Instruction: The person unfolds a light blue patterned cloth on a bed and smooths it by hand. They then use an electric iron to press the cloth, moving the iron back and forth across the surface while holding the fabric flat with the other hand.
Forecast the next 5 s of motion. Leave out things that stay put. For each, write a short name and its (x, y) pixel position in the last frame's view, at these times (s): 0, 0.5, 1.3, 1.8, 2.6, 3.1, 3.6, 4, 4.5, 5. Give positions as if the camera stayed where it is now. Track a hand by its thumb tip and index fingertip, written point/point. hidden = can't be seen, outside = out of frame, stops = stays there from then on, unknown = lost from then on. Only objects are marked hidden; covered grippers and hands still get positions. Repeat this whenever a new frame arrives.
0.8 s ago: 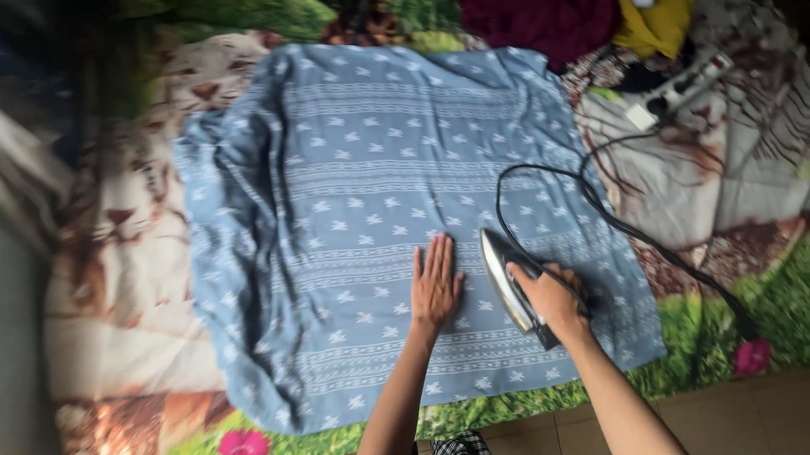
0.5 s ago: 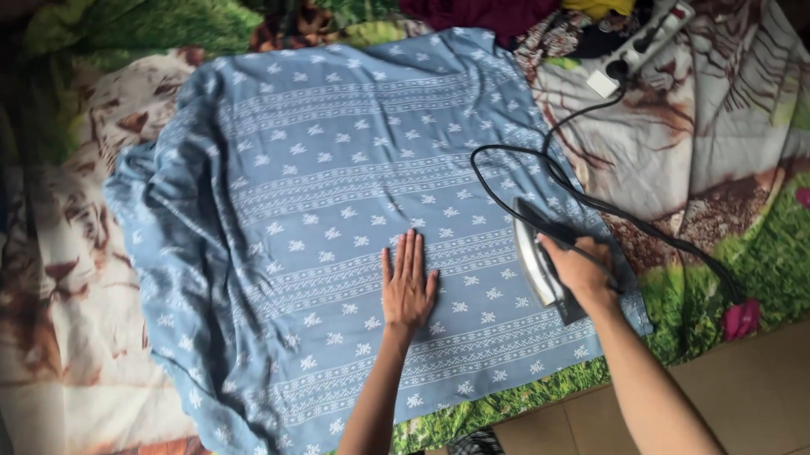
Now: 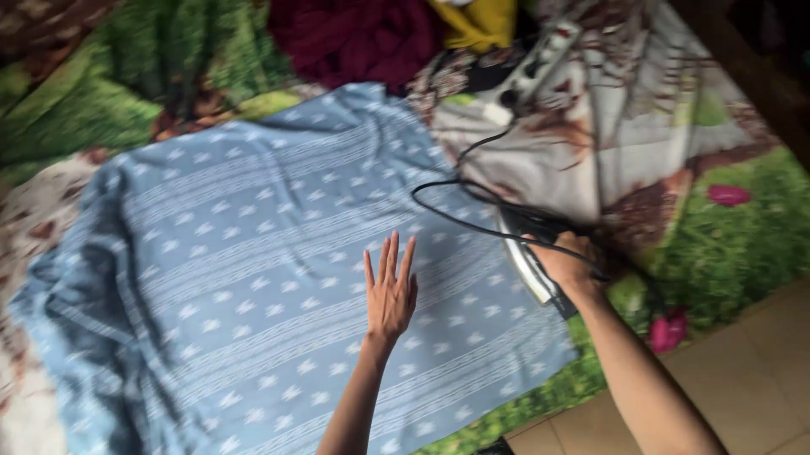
electric iron: (542, 259) (601, 243) (592, 247) (598, 240) (603, 236) (623, 233) stops
left hand: (413, 276)/(413, 238) (523, 158)/(547, 120) (492, 210)/(507, 176) (509, 228)/(516, 195) (509, 233)/(515, 201) (503, 240)/(512, 208) (458, 250)/(465, 214) (382, 297)/(382, 253) (242, 313)/(235, 267) (115, 290)/(111, 258)
right hand: (528, 236)/(556, 252) (602, 234)/(601, 240) (597, 283)/(608, 261) (597, 275)/(610, 257) (604, 268)/(631, 242) (613, 278)/(660, 250) (613, 325)/(668, 309) (536, 380)/(574, 354) (430, 408)/(453, 372) (284, 388)/(295, 359)

